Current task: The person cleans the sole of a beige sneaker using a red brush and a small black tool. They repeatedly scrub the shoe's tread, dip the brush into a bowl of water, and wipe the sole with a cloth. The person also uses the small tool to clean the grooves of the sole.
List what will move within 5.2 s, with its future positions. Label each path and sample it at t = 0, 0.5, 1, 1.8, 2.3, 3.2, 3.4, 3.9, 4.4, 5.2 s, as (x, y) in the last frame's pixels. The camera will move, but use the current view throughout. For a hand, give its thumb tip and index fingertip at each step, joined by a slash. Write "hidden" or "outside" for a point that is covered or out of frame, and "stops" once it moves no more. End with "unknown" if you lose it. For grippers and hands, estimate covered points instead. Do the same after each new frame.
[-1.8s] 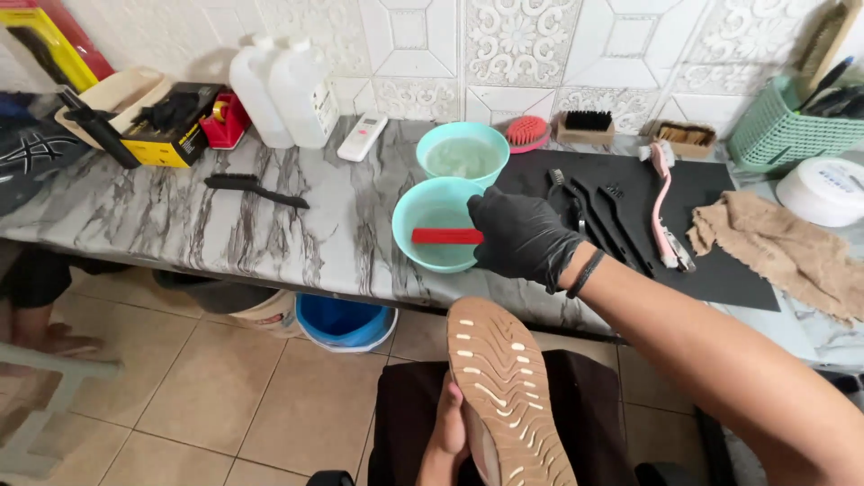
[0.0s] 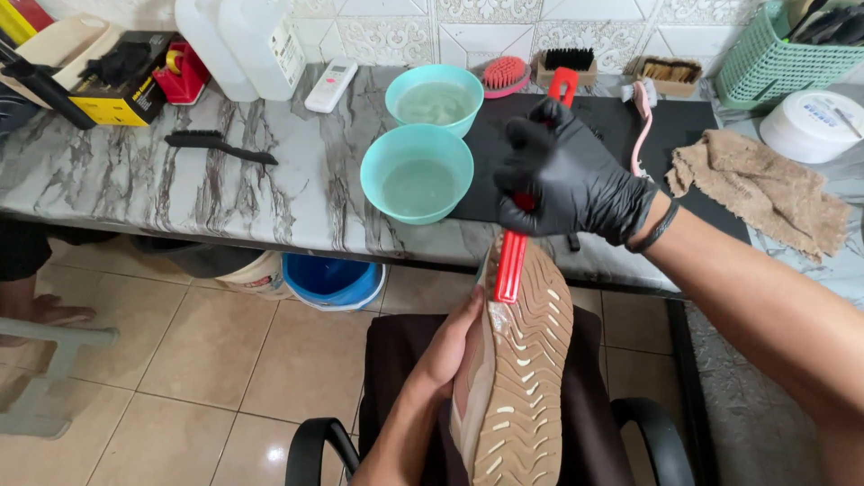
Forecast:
beige sneaker with tan sole: (517, 371) (511, 371) (490, 372) (504, 380) (502, 365) (486, 346) (492, 345) (484, 342) (462, 325) (471, 341)
long red brush: (533, 192) (523, 236) (519, 268) (508, 251) (532, 221) (537, 270) (557, 211) (567, 100) (487, 87) (475, 162)
left hand: (476, 285)/(516, 295) (471, 281)/(511, 294) (457, 276)/(501, 284) (465, 281)/(503, 292) (469, 282)/(498, 275) (449, 283)/(458, 263) (441, 291)/(459, 280) (422, 292)/(452, 276) (390, 297)/(445, 275) (404, 309)/(443, 285)
right hand: (495, 210)/(519, 212) (489, 239)/(518, 245) (483, 262)/(512, 262) (470, 243)/(502, 246) (486, 239)/(512, 231) (496, 267)/(519, 261) (503, 238)/(528, 238) (530, 87)/(550, 84) (483, 94)/(482, 88) (476, 164)/(466, 159)

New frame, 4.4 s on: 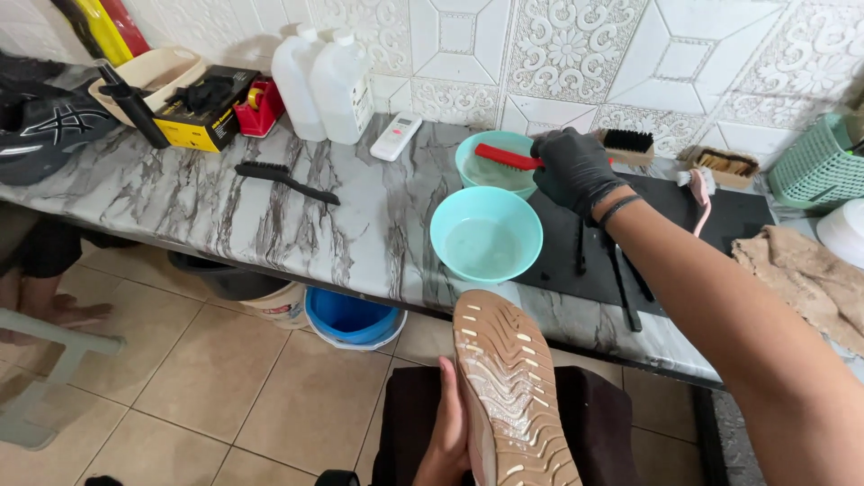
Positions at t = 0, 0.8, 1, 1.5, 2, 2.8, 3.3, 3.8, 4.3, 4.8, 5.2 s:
beige sneaker with tan sole: (510, 398) (515, 415) (516, 412) (519, 415) (558, 443) (556, 434) (537, 424) (532, 431) (564, 446) (574, 441) (550, 413)
long red brush: (547, 163) (548, 245) (558, 246) (686, 371) (691, 451) (706, 428) (671, 439) (716, 397) (694, 387) (683, 357) (664, 413)
left hand: (441, 360)/(492, 342) (452, 374)/(486, 351) (462, 372)/(478, 372) (468, 370)/(483, 348) (545, 418)/(534, 384) (548, 416)/(523, 369) (518, 412)/(505, 371) (499, 387)/(493, 347) (538, 377)/(536, 375) (560, 380)/(543, 383) (540, 376)/(523, 356)
right hand: (542, 169)/(540, 163) (538, 237)/(528, 231) (542, 238)/(531, 225) (642, 359)/(634, 322) (647, 404)/(627, 419) (646, 372)/(654, 413) (617, 382)/(616, 408) (645, 342)/(647, 354) (574, 384)/(610, 388) (582, 353)/(605, 349) (583, 371)/(604, 377)

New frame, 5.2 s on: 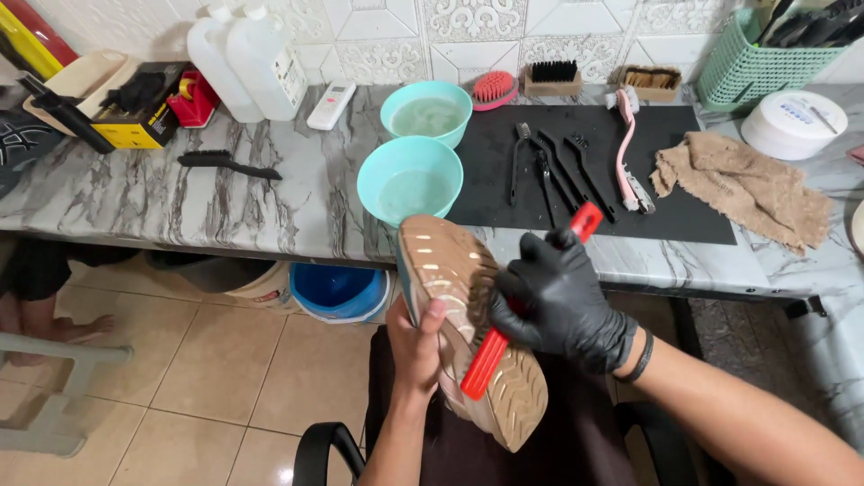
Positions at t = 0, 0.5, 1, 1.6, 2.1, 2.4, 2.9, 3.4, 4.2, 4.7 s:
beige sneaker with tan sole: (467, 331) (449, 329) (448, 329) (444, 341) (471, 333) (480, 329) (485, 354) (496, 381) (463, 359) (459, 344)
long red brush: (531, 301) (575, 291) (533, 345) (535, 190) (509, 192) stops
tan cloth: (743, 186) (743, 186) (743, 186) (743, 186) (765, 185) (524, 362) (511, 329) (496, 321) (485, 352) (535, 352)
left hand: (450, 297)/(443, 286) (436, 319)/(416, 286) (432, 325)/(420, 285) (396, 332)/(403, 294) (429, 306)/(433, 277) (463, 309)/(464, 282) (455, 308)/(467, 305) (442, 306)/(490, 304) (417, 300)/(449, 309) (412, 313)/(434, 316)
right hand: (496, 290)/(519, 293) (544, 271)/(550, 288) (518, 303)/(521, 331) (554, 179)/(561, 163) (809, 181)/(813, 186) (555, 359)/(560, 333) (527, 332)/(525, 291) (513, 319)/(491, 286) (516, 363)/(500, 342) (536, 372)/(518, 333)

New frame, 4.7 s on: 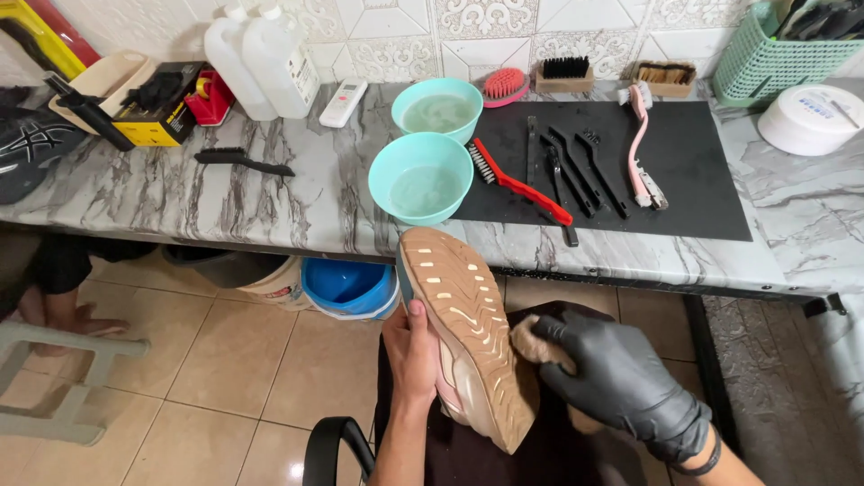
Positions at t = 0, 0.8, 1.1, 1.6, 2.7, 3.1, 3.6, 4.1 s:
beige sneaker with tan sole: (466, 337) (476, 355) (479, 351) (458, 360) (510, 338) (494, 328) (461, 338) (435, 339)
long red brush: (520, 186) (520, 186) (520, 186) (520, 186) (586, 218) (550, 272) (507, 134) (469, 110)
tan cloth: (543, 346) (535, 305) (546, 308) (699, 179) (724, 182) stops
left hand: (420, 305)/(442, 309) (412, 306)/(448, 309) (421, 307)/(454, 313) (444, 335)/(454, 333) (501, 358)/(500, 372) (432, 289)/(436, 268) (414, 280)/(410, 288) (379, 293)/(385, 299)
right hand: (543, 366)/(525, 327) (547, 347)/(536, 308) (553, 344)/(543, 303) (669, 211)/(676, 167) (543, 277)/(544, 233) (490, 330)/(537, 250) (512, 152)/(509, 128) (477, 117)/(487, 114)

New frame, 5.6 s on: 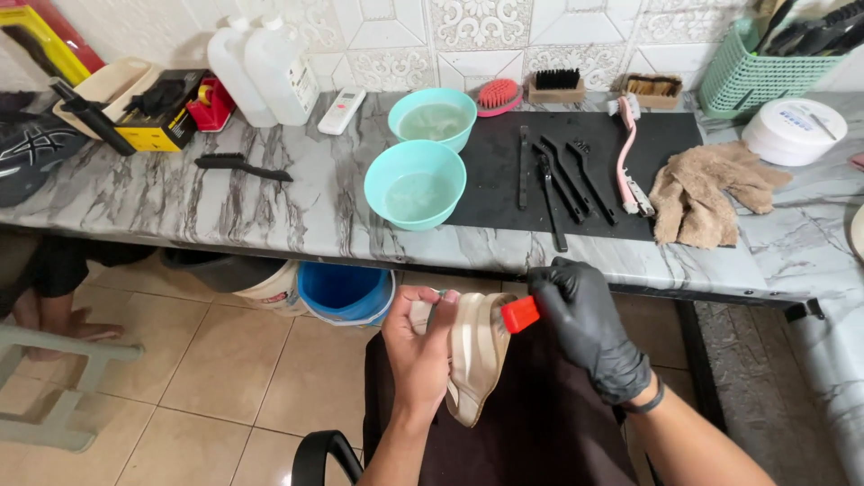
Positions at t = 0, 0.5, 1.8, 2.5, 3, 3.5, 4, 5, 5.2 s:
beige sneaker with tan sole: (467, 351) (467, 352) (491, 392) (478, 340) (478, 377) (495, 389) stops
long red brush: (560, 300) (574, 270) (511, 275) (507, 309) (556, 252) (507, 227) (511, 200) (501, 278) (521, 226)
left hand: (450, 293)/(440, 307) (444, 299)/(434, 312) (458, 294)/(450, 303) (403, 267)/(432, 267) (422, 289)/(433, 282) (455, 288)/(458, 287) (452, 291)/(459, 295) (439, 286)/(447, 291) (437, 288)/(445, 289)
right hand: (543, 282)/(565, 305) (556, 259)/(571, 285) (479, 276)/(500, 262) (458, 358)/(465, 281) (535, 241)/(538, 254) (462, 277)/(486, 270) (468, 243)/(485, 233) (463, 286)/(492, 285) (479, 257)/(503, 257)

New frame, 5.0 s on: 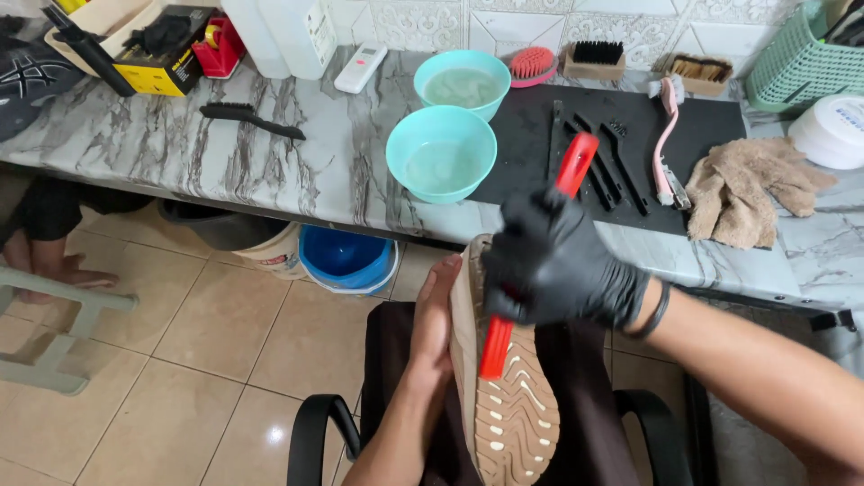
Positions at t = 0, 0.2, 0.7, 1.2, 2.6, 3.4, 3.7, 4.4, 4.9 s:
beige sneaker with tan sole: (502, 371) (505, 366) (495, 358) (479, 334) (475, 348) (521, 372) (518, 381) (507, 377) (513, 369)
long red brush: (536, 259) (563, 204) (558, 257) (533, 77) (527, 130) (626, 280) (620, 259) (583, 272) (597, 222)
left hand: (456, 260)/(463, 267) (453, 263)/(460, 264) (428, 262)/(432, 265) (428, 283)/(433, 280) (414, 273)/(422, 267) (504, 296)/(496, 276) (498, 295)/(494, 279) (475, 290)/(479, 277) (470, 281)/(470, 275)
right hand: (488, 264)/(519, 265) (508, 234)/(533, 236) (528, 250)/(539, 249) (527, 92)/(511, 59) (533, 148)/(505, 121) (609, 266)/(609, 260) (586, 259)/(609, 259) (555, 266)/(583, 269) (556, 230)/(582, 237)

